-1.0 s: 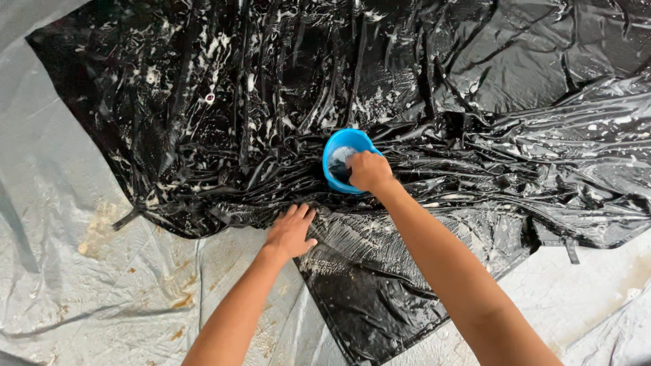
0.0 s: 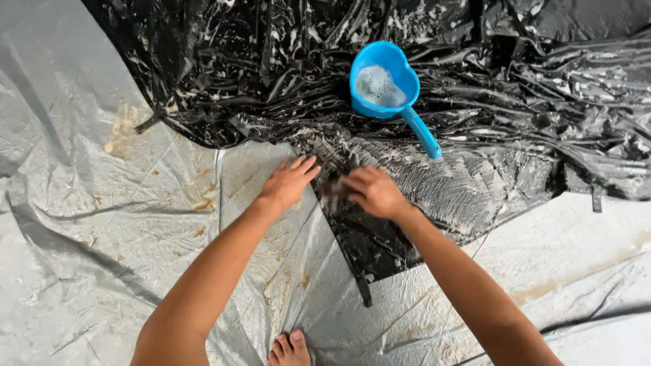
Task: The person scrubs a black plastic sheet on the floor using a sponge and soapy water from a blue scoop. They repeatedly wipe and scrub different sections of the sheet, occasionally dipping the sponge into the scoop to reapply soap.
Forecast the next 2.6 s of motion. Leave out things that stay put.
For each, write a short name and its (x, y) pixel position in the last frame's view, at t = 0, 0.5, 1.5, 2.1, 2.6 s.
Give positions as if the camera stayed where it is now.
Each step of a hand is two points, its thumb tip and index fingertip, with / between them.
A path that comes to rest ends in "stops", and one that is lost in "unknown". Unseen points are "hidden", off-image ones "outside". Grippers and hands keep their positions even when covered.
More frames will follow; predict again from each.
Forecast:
dark scrubbing sponge: (337, 189) (324, 206) (361, 168) (349, 199) (357, 182)
left hand: (297, 184)/(318, 168) (292, 185)/(313, 166) (304, 208)/(323, 189) (300, 213)/(321, 187) (296, 209)/(322, 188)
right hand: (350, 199)/(343, 181) (335, 213)/(324, 195) (368, 186)/(373, 166) (357, 215)/(353, 194) (361, 201)/(366, 180)

